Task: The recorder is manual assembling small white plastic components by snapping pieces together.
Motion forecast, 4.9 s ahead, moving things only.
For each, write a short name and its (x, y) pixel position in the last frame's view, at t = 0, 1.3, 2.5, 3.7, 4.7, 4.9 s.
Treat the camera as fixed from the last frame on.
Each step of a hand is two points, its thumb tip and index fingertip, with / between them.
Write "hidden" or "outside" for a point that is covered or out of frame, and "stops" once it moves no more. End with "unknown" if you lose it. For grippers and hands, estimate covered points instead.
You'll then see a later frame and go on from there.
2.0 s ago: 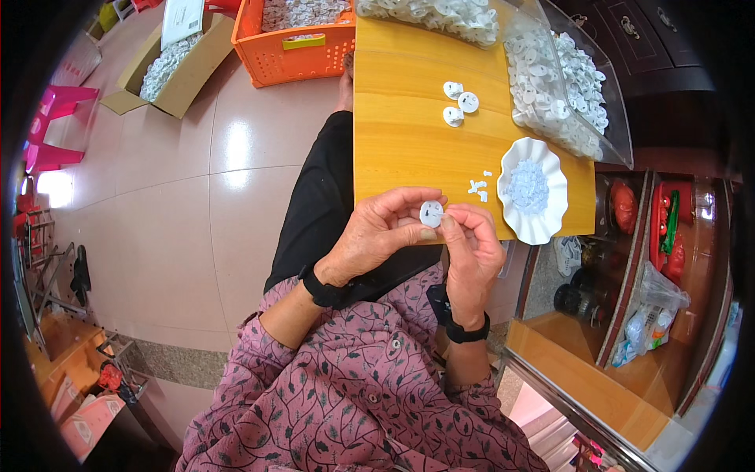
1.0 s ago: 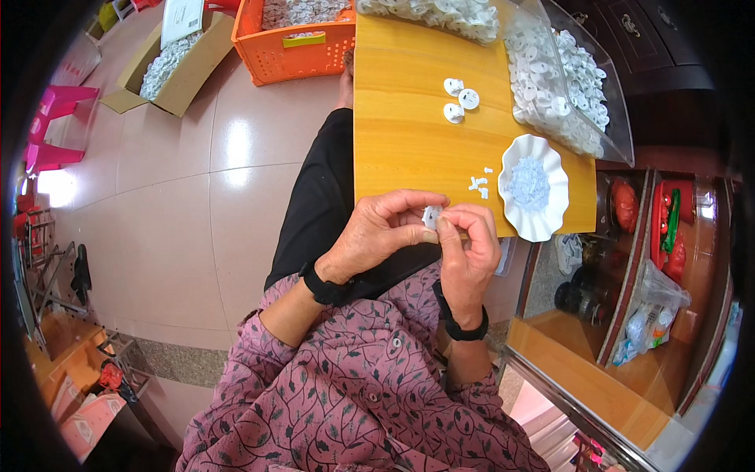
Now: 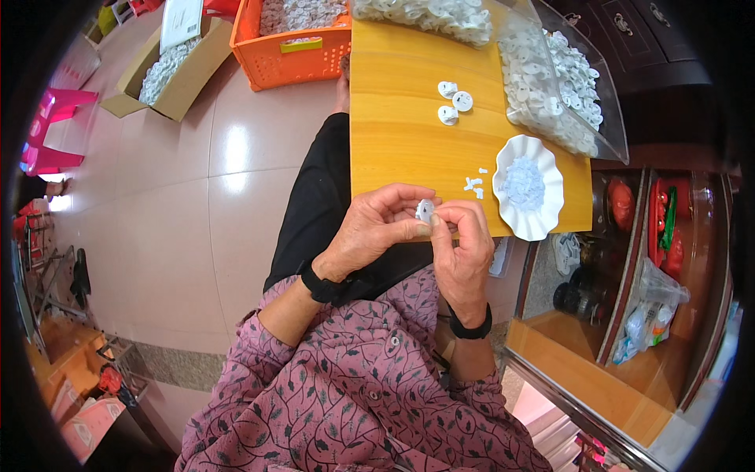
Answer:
round white plastic disc part: (447, 116) (447, 116) (417, 156) (420, 203) (425, 216) (423, 219)
left hand: (425, 228)/(432, 195) outside (411, 168)/(417, 147) (401, 199)/(421, 178) (411, 212)/(426, 202) (417, 220)/(427, 210)
right hand: (439, 217)/(442, 214) (467, 234)/(470, 229) (440, 240)/(453, 212) (445, 227)/(444, 215) (441, 222)/(449, 197) (437, 224)/(444, 198)

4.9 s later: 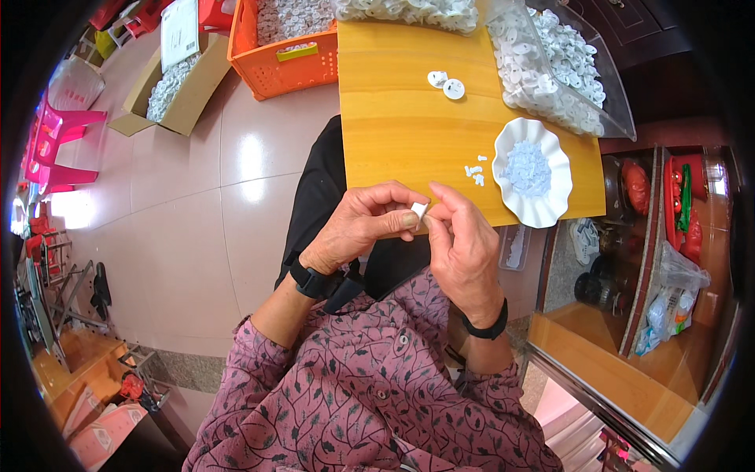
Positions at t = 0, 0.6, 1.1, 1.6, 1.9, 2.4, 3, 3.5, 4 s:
round white plastic disc part: (454, 88) (454, 88) (454, 88) (454, 88) (454, 88) (454, 88) (464, 102) (470, 112) (464, 136)
left hand: (413, 214)/(424, 202) (405, 199)/(420, 194) (406, 200)/(419, 193) (405, 196)/(419, 190) (404, 193)/(418, 188) outside (459, 84)/(460, 71) (450, 111)/(455, 93) (462, 134)/(450, 125)
right hand: (433, 216)/(436, 188) (434, 210)/(439, 206) (426, 211)/(435, 210) (430, 210)/(432, 208) (440, 216)/(440, 214) (450, 221)/(450, 219) (471, 208)/(472, 195) (464, 199)/(469, 177) (462, 207)/(461, 188)

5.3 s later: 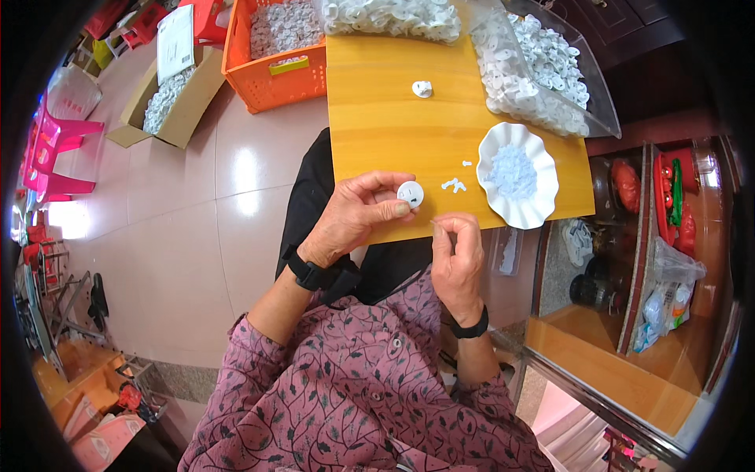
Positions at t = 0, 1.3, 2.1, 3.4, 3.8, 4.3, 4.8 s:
left hand: (405, 207)/(411, 180) (414, 220)/(419, 193) (415, 221)/(418, 196) (411, 223)/(415, 200) (413, 220)/(419, 200) (407, 211)/(415, 198) (405, 200)/(412, 195)
right hand: (436, 227)/(443, 226) (425, 209)/(434, 206) (422, 213)/(432, 205) (423, 210)/(429, 207) (421, 211)/(430, 210) (427, 209)/(434, 206) (433, 211)/(438, 208)

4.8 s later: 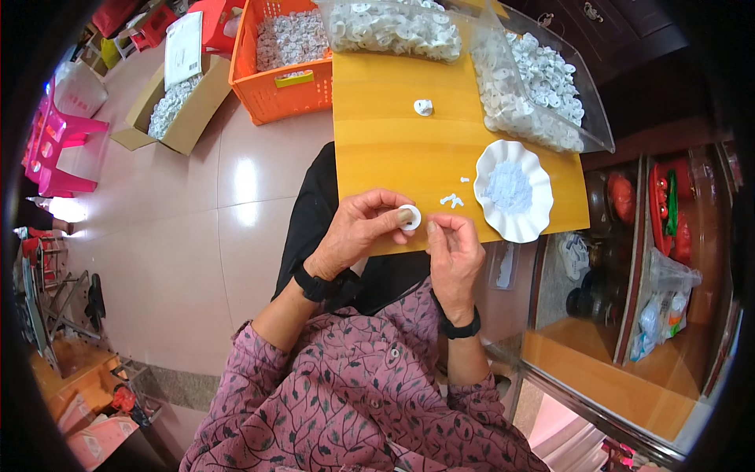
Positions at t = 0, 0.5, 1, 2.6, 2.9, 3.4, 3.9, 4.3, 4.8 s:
round white plastic disc part: (408, 217) (406, 145) (408, 49) hidden hidden hidden hidden hidden hidden
round white plastic disc part: (423, 107) (423, 107) (423, 107) (415, 134) (413, 158) (403, 167) (409, 184) stops
tiny white plastic pin: hidden hidden hidden hidden (431, 210) (420, 226) (420, 243) (421, 242) (421, 232)
left hand: (406, 213)/(412, 208) (403, 139)/(408, 141) (409, 37)/(408, 43) (414, 139)/(415, 130) (409, 159)/(410, 150) (403, 164)/(400, 160) (395, 173)/(410, 170) (391, 178)/(407, 172) (389, 180)/(404, 171)
right hand: (432, 225)/(437, 221) (430, 225)/(433, 223) (429, 225)/(434, 224) (440, 220)/(439, 206) (436, 225)/(437, 210) (408, 259)/(420, 236) (424, 253)/(425, 250) (443, 239)/(446, 236) (420, 254)/(424, 243)

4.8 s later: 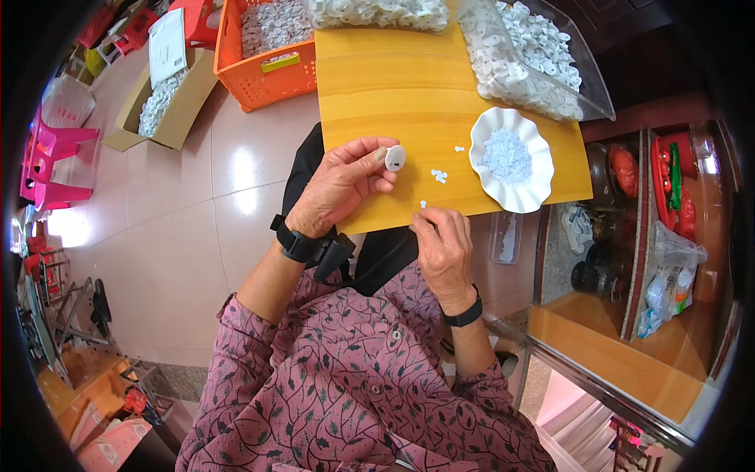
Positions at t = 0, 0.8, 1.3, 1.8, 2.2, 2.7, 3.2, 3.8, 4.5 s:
tiny white plastic pin: (416, 204) (415, 183) hidden hidden hidden hidden (416, 179) (415, 176) hidden
left hand: (378, 152)/(395, 143) (383, 168)/(399, 156) (391, 176)/(401, 159) (394, 180)/(402, 163) (394, 179)/(403, 164) (392, 176)/(402, 164) (387, 168)/(402, 158) (390, 172)/(404, 157) (394, 178)/(402, 159)
right hand: (417, 229)/(420, 217) (423, 184)/(422, 178) (417, 181)/(419, 178) (416, 175)/(416, 173) (416, 178)/(417, 175) (411, 180)/(415, 176) (420, 183)/(420, 179) stops

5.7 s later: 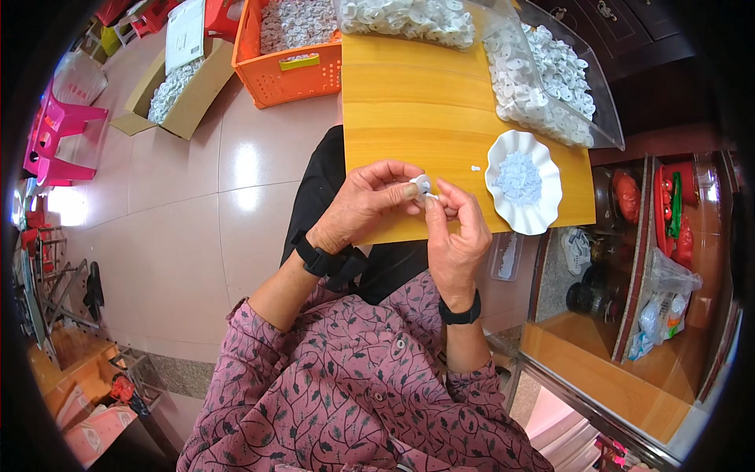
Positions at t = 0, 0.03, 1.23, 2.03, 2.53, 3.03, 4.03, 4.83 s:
round white plastic disc part: (421, 186) (421, 186) (423, 189) (421, 188) (420, 189) (420, 187) (421, 187) (358, 64)
left hand: (412, 189)/(421, 177) (411, 187)/(421, 176) (414, 193)/(424, 179) (409, 185)/(422, 177) (412, 189)/(422, 179) (412, 190)/(422, 178) (413, 188)/(422, 180) (337, 59)/(352, 49)
right hand: (434, 199)/(440, 184) (435, 199)/(441, 186) (434, 196)/(439, 195) (435, 202)/(438, 198) (431, 198)/(435, 192) (430, 196)/(434, 192) (433, 193)/(439, 194) (451, 226)/(455, 221)

